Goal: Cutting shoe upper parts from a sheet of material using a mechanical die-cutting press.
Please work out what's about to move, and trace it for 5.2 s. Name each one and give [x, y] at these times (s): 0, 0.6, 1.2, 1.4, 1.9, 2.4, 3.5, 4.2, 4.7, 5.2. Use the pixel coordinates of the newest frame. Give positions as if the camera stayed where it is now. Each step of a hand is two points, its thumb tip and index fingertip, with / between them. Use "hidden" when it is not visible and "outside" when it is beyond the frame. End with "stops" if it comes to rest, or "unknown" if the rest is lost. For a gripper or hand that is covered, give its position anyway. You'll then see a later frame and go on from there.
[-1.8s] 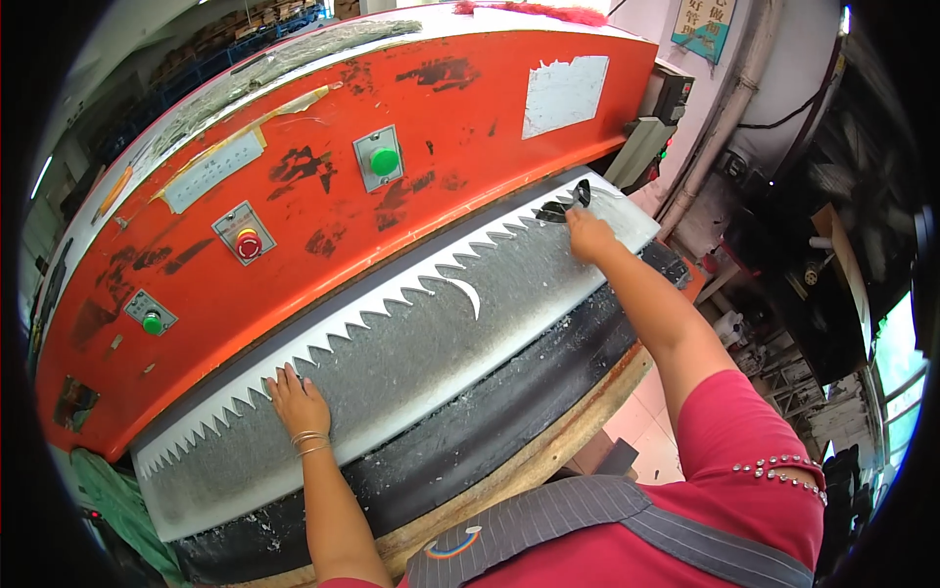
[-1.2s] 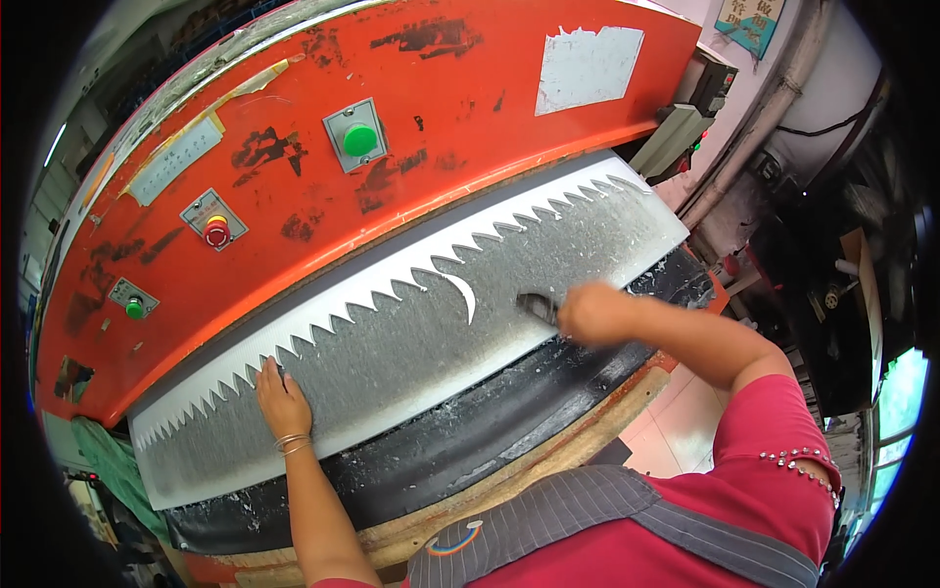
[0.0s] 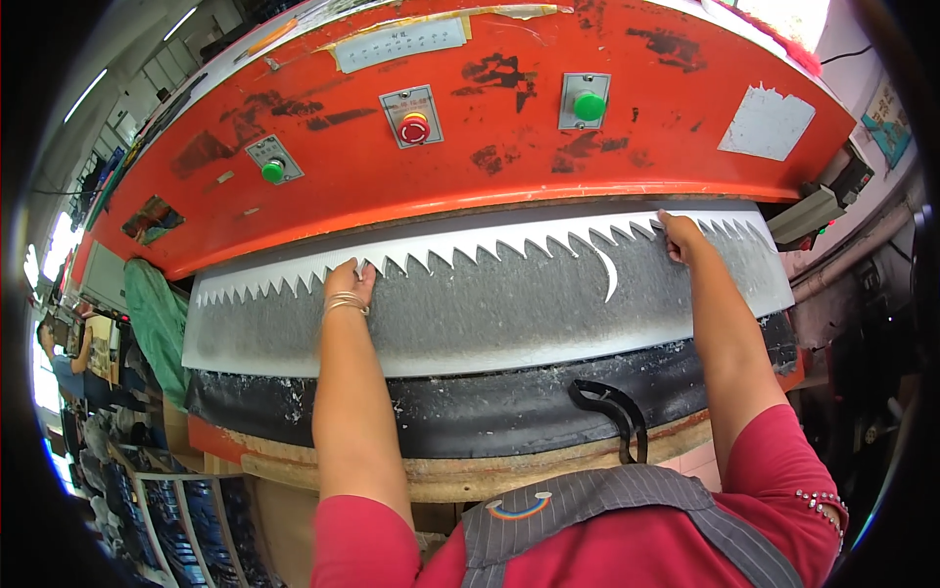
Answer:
curved steel cutting die: [620, 410] [620, 410] [620, 410] [620, 410] [620, 410] [620, 410] [766, 298] [748, 250] [743, 254] [751, 251]
white sheet with jagged edge: [477, 240] [494, 245] [515, 279] [515, 282] [497, 286] [524, 285] [599, 251] stops
worn gray cutting board: [477, 313] [477, 313] [477, 313] [477, 313] [477, 313] [527, 351] [595, 341] stops
left hand: [360, 258]/[361, 261] [351, 253]/[359, 274] [334, 338]/[334, 356] [340, 344]/[336, 346] [343, 338]/[337, 355] [371, 337]/[348, 353] [502, 311]/[487, 275] [477, 324]/[452, 300] [684, 252]/[669, 225] [731, 243]/[716, 222]
right hand: [661, 211]/[664, 234] [650, 218]/[660, 251] [663, 290]/[668, 299] [666, 294]/[672, 310] [663, 294]/[673, 308] [664, 336]/[677, 345] [763, 323]/[765, 302] [762, 283]/[775, 255] [757, 297]/[769, 270] [759, 289]/[764, 273]

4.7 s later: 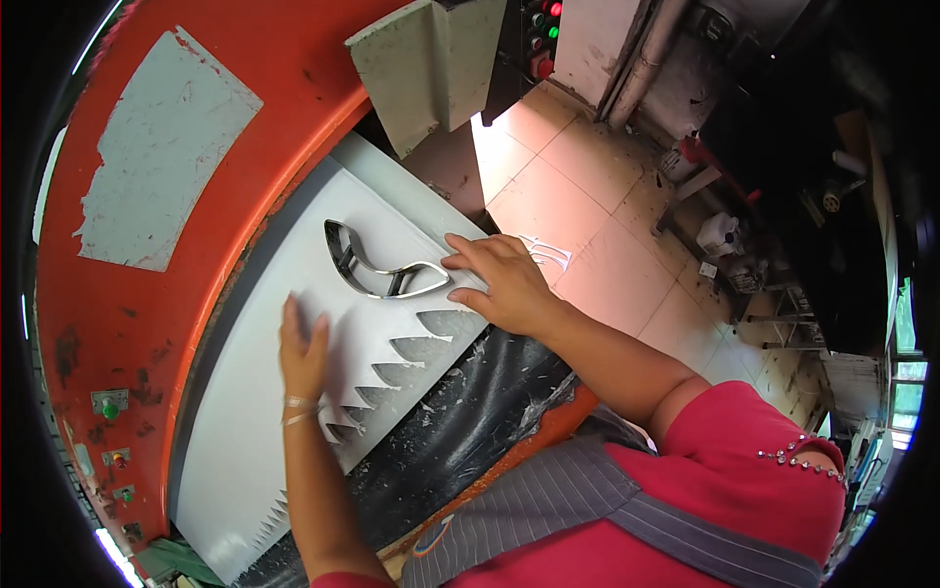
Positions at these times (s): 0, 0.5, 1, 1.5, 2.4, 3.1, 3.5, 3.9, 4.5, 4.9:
curved steel cutting die: [373, 273] [382, 258] [384, 252] [384, 247] [349, 252] [349, 252] [349, 252] [349, 252] [382, 266] [395, 275]
white sheet with jagged edge: [264, 382] [264, 382] [264, 382] [264, 382] [258, 416] [282, 432] stops
worn gray cutting board: [374, 423] [374, 423] [374, 423] [374, 423] [287, 460] [355, 559] stops
left hand: [319, 325]/[289, 301] [364, 251]/[338, 228] [357, 251]/[336, 221] [354, 243]/[333, 213] [180, 516]/[172, 522] [207, 526]/[198, 517] [357, 510]/[350, 504] [385, 513]/[379, 515] [394, 414]/[361, 389] unknown
right hand: [457, 297]/[451, 237] [454, 281]/[448, 245] [452, 280]/[449, 252] [452, 276]/[450, 251] [286, 452]/[263, 412] [250, 500]/[240, 476] [391, 503]/[374, 490] [391, 448]/[398, 427] [394, 303]/[417, 264] [408, 308]/[431, 264]

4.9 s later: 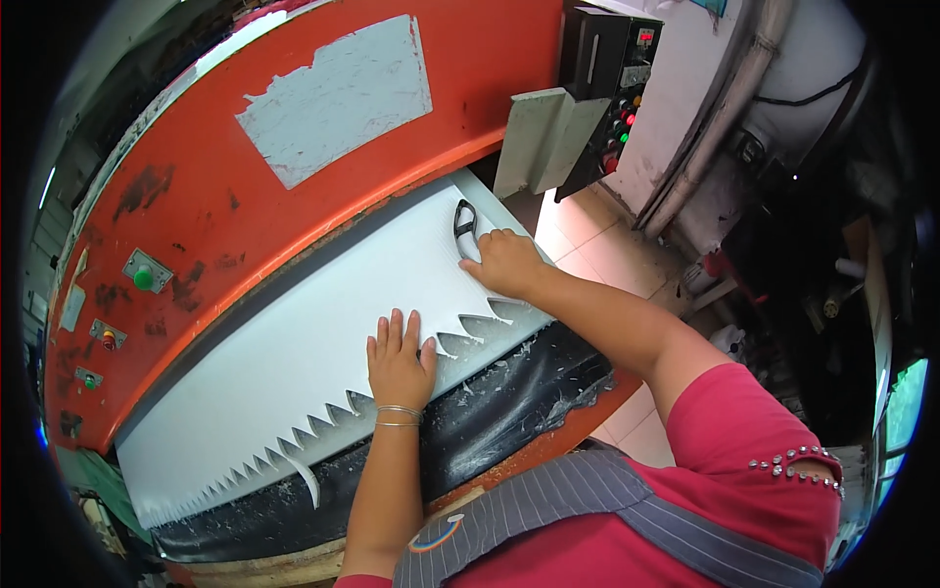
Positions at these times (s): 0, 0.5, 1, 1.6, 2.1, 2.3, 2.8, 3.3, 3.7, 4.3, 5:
curved steel cutting die: [468, 235] [474, 226] [467, 220] [463, 234] [476, 251] [480, 250] [483, 232] [480, 229] [462, 229] stops
right hand: [466, 265]/[488, 247] [453, 253]/[483, 239] [453, 242]/[478, 235] [467, 260]/[490, 246] [501, 284]/[511, 254] [512, 287]/[524, 252] [525, 309]/[542, 269] [519, 319]/[537, 285] [527, 306]/[542, 263] [426, 277]/[419, 270] [180, 479]/[177, 471]

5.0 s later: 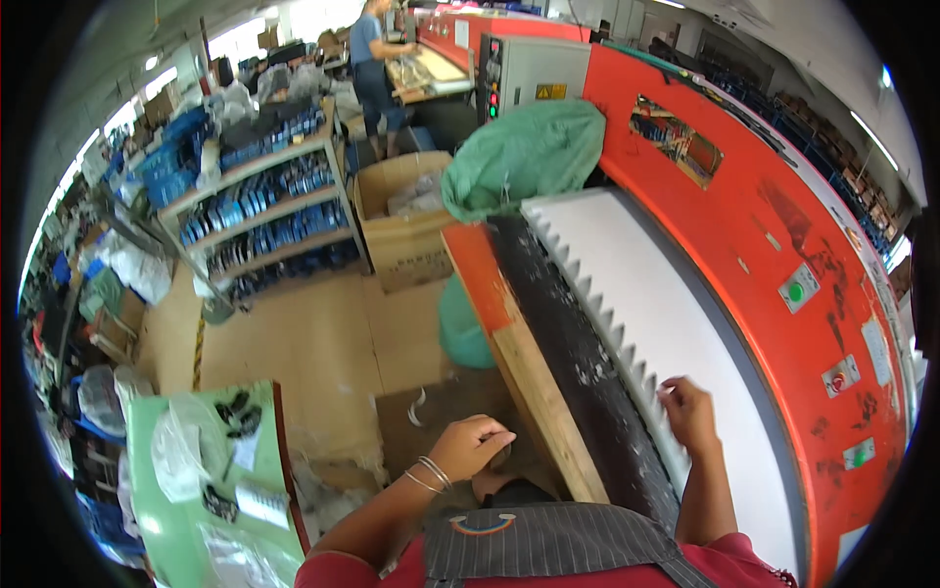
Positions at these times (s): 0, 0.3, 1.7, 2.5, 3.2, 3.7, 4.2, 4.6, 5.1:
left hand: [509, 437]/[502, 436] [491, 284]/[491, 283] unknown
right hand: [659, 397]/[664, 389] [524, 408]/[540, 371] [560, 391]/[578, 396] outside unknown

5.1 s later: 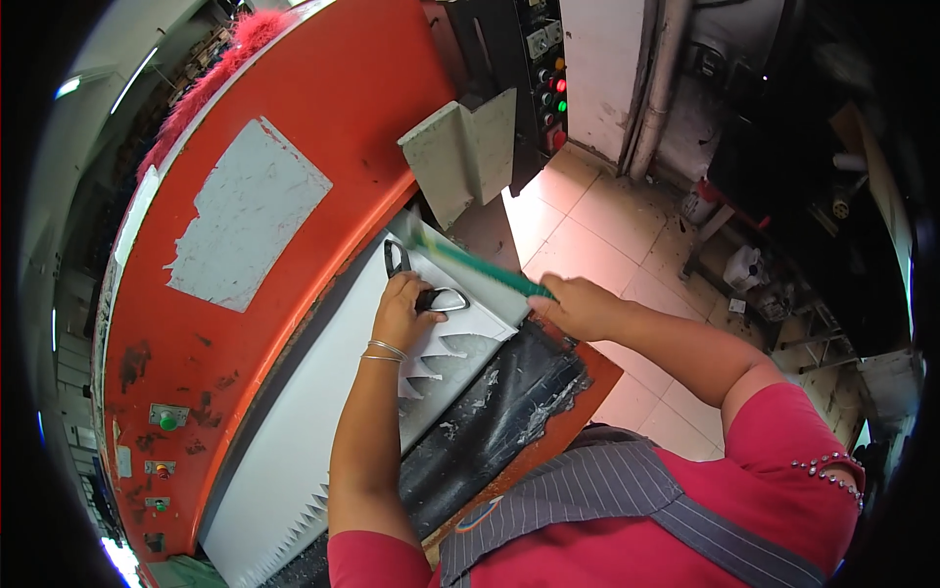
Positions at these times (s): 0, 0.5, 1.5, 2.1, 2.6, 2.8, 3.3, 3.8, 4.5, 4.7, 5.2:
curved steel cutting die: [421, 290] [422, 290] [418, 291] [300, 436] [347, 528] [334, 538] [326, 501] [394, 571] [384, 495] [394, 475] [421, 531]
green-handled hammer: [477, 265] [472, 271] [465, 270] [486, 403] [186, 116] [197, 108] stops
left hand: [441, 320]/[427, 288] [443, 318]/[428, 288] [441, 319]/[421, 295] [324, 442]/[297, 431] [309, 531]/[318, 502] [312, 537]/[312, 511] [330, 504]/[306, 471] [435, 562]/[397, 551] [419, 519]/[425, 512] [397, 514]/[371, 494] [458, 531]/[439, 511]
right hand: [531, 301]/[546, 300] [520, 298]/[544, 299] [507, 300]/[528, 300] [548, 404]/[548, 381] [201, 89]/[197, 90] [186, 291]/[172, 270] [373, 491]/[346, 461] [424, 541]/[400, 524] [387, 469]/[372, 473] [408, 485]/[396, 481] [466, 532]/[465, 515]

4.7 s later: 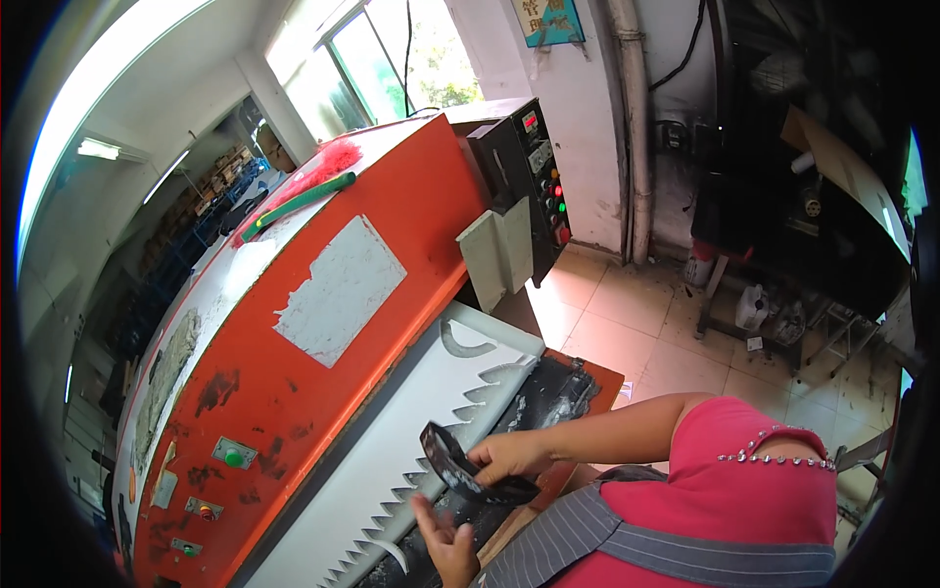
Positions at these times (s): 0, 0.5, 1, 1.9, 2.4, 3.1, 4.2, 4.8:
curved steel cutting die: [464, 470] [489, 526] [475, 503] [306, 276] [549, 383] [579, 401] [387, 461] [388, 429]
white wax block: [244, 267] [244, 267] [244, 267] [244, 267] [245, 267] [222, 242] [386, 488] [430, 489]
left hand: [464, 519]/[440, 503] [520, 533]/[500, 522] [492, 500]/[466, 498] [278, 406]/[247, 382] [253, 265]/[231, 285] [198, 249]/[205, 244] [359, 492]/[373, 455] [394, 495]/[407, 455]
right hand: [473, 490]/[462, 493] [527, 533]/[524, 524] [507, 505]/[506, 497] [305, 293]/[308, 294] [559, 410]/[551, 392] [580, 426]/[572, 406] [409, 488]/[397, 457] [403, 455]/[401, 430]

